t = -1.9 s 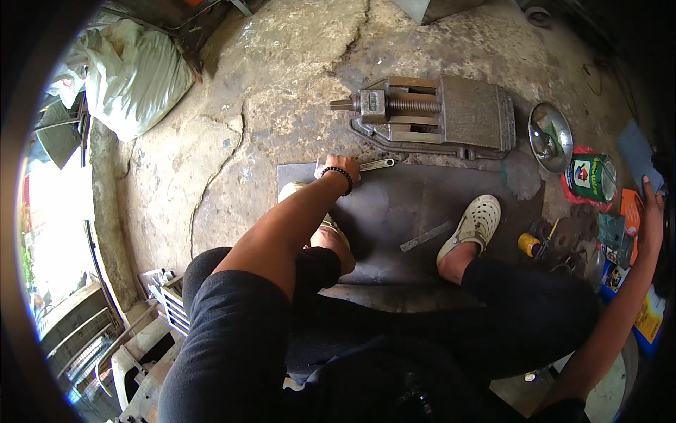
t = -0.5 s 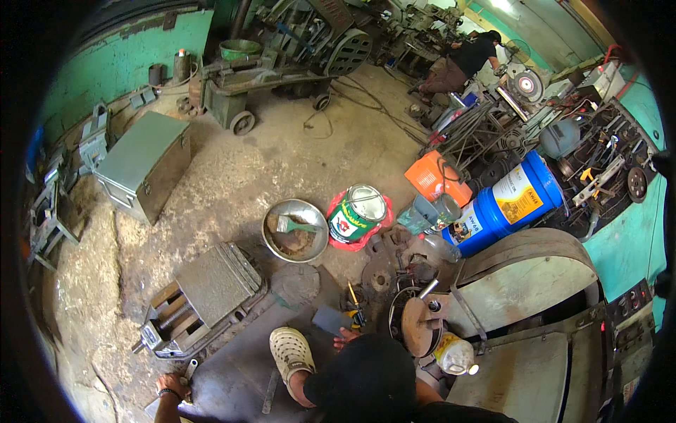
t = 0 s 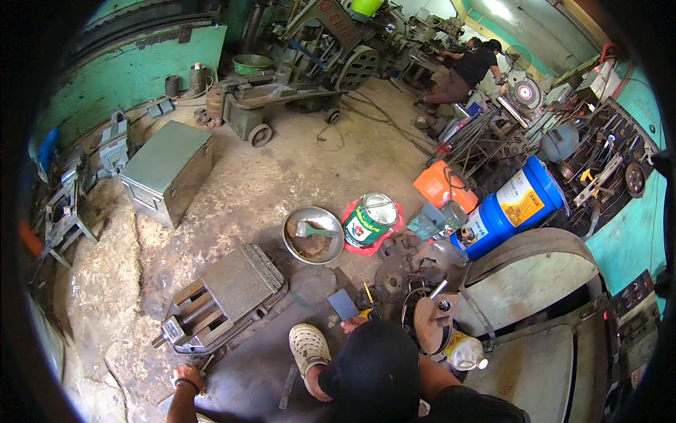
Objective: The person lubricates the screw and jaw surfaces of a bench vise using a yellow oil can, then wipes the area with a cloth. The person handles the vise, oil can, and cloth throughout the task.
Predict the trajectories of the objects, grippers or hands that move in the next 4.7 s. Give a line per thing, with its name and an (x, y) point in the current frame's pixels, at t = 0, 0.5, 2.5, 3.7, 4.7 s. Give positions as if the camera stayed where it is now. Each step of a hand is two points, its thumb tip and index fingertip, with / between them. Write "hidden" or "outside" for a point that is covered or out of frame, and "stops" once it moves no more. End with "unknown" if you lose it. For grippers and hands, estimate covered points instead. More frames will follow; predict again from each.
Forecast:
silver adjustable wrench: (203, 369) (298, 304) hidden (334, 336) (334, 336)
left hand: (204, 384)/(194, 376) (298, 325)/(290, 312) (354, 339)/(362, 315) (175, 249)/(173, 231) (131, 350)/(126, 313)
right hand: (339, 326)/(346, 325) (304, 308)/(297, 304) (379, 308)/(379, 311) (606, 289)/(613, 272) (342, 263)/(337, 248)

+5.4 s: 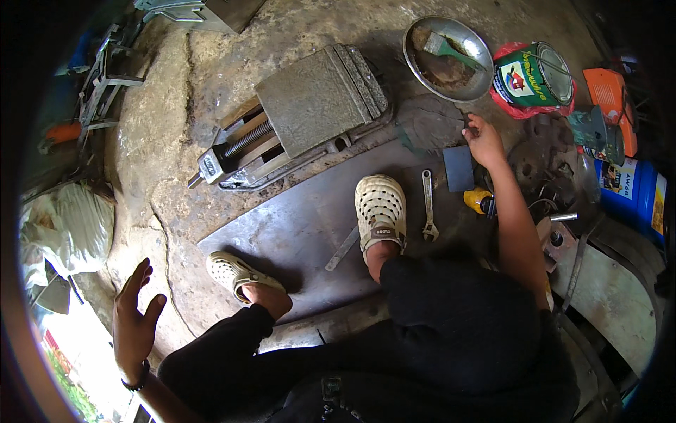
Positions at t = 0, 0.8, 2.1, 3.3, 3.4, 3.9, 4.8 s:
gray-green cloth rag: (431, 124) (441, 112) (266, 175) (315, 196) (316, 192) (282, 203) (237, 190)
left hand: (161, 302)/(146, 262) (173, 325)/(155, 290) (197, 242)/(193, 227) (282, 167)/(283, 162) (282, 166)/(283, 165) (171, 242)/(159, 235) (217, 257)/(216, 249)
right hand: (461, 131)/(468, 116) (447, 106)/(451, 101) (249, 180)/(254, 171) (329, 192)/(338, 188) (330, 190)/(340, 187) (294, 200)/(297, 188) (246, 201)/(242, 184)

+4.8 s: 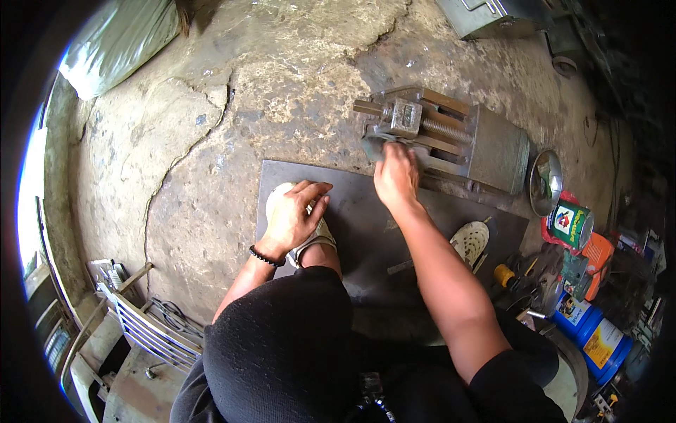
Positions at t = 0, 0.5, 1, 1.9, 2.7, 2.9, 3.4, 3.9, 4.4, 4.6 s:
gray-green cloth rag: (382, 150) (376, 142) (381, 179) (377, 151) (397, 167) (356, 126) (430, 187) (396, 162) (385, 168) (400, 176)
left hand: (325, 199)/(329, 189) (308, 201)/(312, 192) (327, 206)/(330, 197) (316, 204)/(318, 194) (315, 208)/(318, 197) (318, 205)/(322, 194) (307, 203)/(311, 193) (322, 213)/(325, 201) (332, 212)/(336, 199) (338, 212)/(343, 201)
right hand: (378, 165)/(383, 148) (353, 149)/(354, 130) (372, 193)/(373, 185) (372, 174)/(372, 155) (386, 188)/(384, 160) (350, 151)/(348, 128) (422, 206)/(422, 198) (388, 183)/(385, 153) (391, 185)/(384, 160) (406, 192)/(400, 169)

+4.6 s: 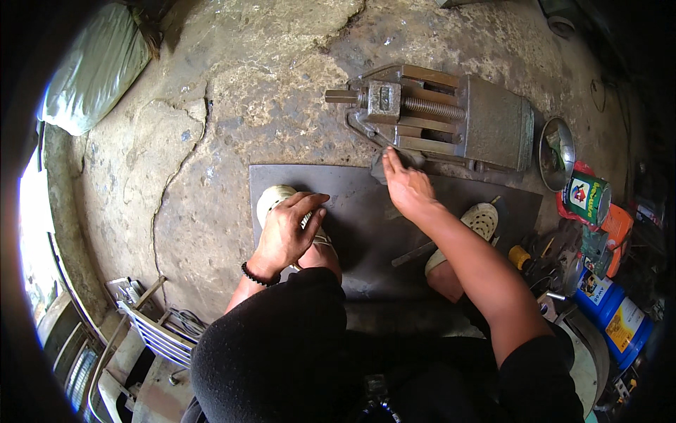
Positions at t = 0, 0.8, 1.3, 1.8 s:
gray-green cloth rag: (394, 163) (393, 164) (470, 173) (405, 160)
left hand: (321, 212)/(325, 200) (323, 215)/(327, 202) (318, 216)/(321, 203) (307, 217)/(310, 203)
right hand: (402, 179)/(393, 155) (404, 180)/(389, 153) (471, 192)/(464, 166) (414, 181)/(398, 156)

